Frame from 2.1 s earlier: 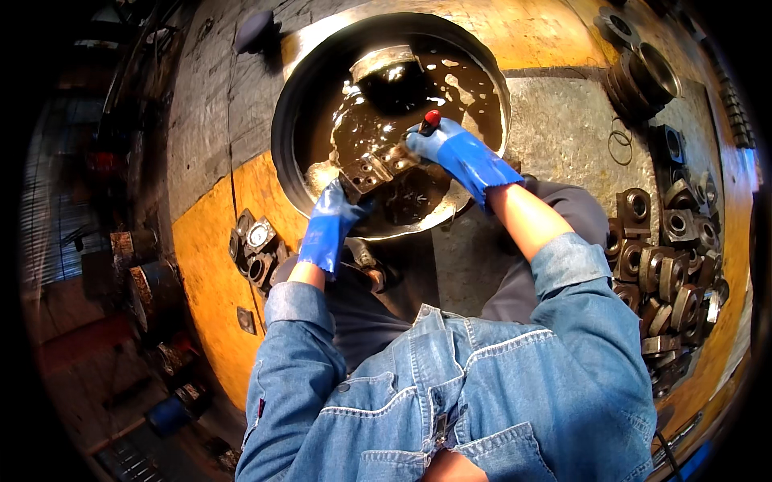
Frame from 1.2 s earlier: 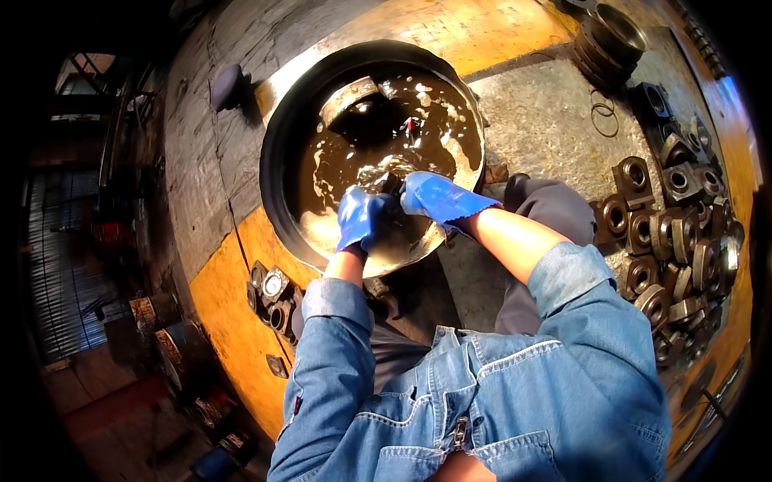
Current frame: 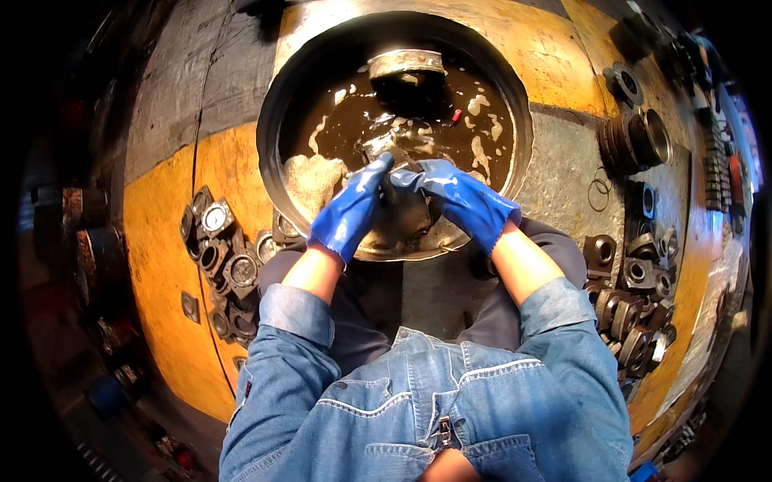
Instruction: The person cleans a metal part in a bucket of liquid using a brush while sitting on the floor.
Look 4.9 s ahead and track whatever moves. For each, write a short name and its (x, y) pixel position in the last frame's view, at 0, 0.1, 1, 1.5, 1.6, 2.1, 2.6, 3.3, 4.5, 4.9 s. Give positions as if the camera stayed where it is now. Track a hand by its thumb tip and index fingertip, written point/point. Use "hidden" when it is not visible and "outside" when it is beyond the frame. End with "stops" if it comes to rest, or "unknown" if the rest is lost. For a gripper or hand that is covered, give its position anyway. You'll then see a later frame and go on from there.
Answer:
dark metal bearing block: (403, 193) (401, 200) (411, 230) (412, 234) (408, 237) (399, 238) (395, 211) (389, 193) (390, 196) (386, 198)
left hand: (384, 161)/(397, 165) (383, 156)/(399, 159) (378, 196)/(390, 159) (383, 198)/(395, 162) (381, 197)/(394, 161) (377, 211)/(379, 169) (391, 176)/(400, 158) (364, 145)/(386, 154) (360, 148)/(387, 157) (357, 148)/(386, 156)
right hand: (397, 174)/(389, 178) (395, 172)/(391, 179) (428, 215)/(408, 211) (414, 224)/(420, 211) (400, 222)/(423, 214) (384, 216)/(426, 214) (366, 207)/(404, 199) (357, 204)/(400, 195) (352, 207)/(392, 188) (345, 219)/(389, 200)

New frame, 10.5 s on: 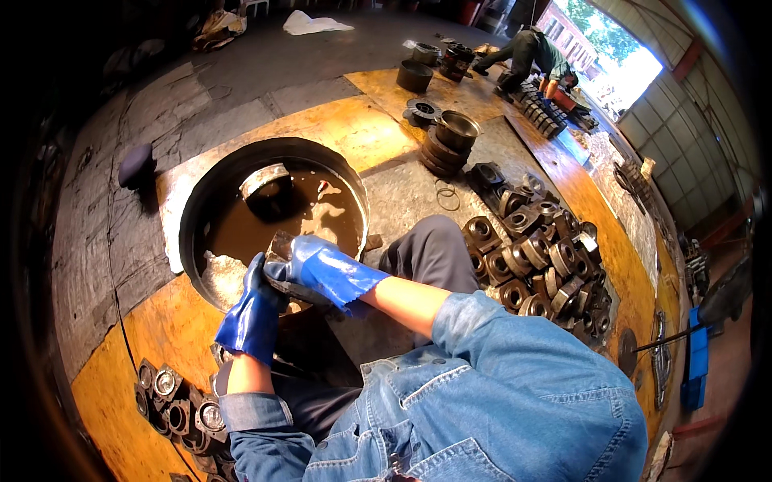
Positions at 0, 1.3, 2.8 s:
dark metal bearing block: (288, 269) (303, 274) (258, 269)
left hand: (261, 252)/(280, 254) (275, 254)/(279, 247) (219, 281)/(233, 293)
right hand: (268, 268)/(284, 254) (274, 268)/(296, 256) (271, 280)/(283, 275)

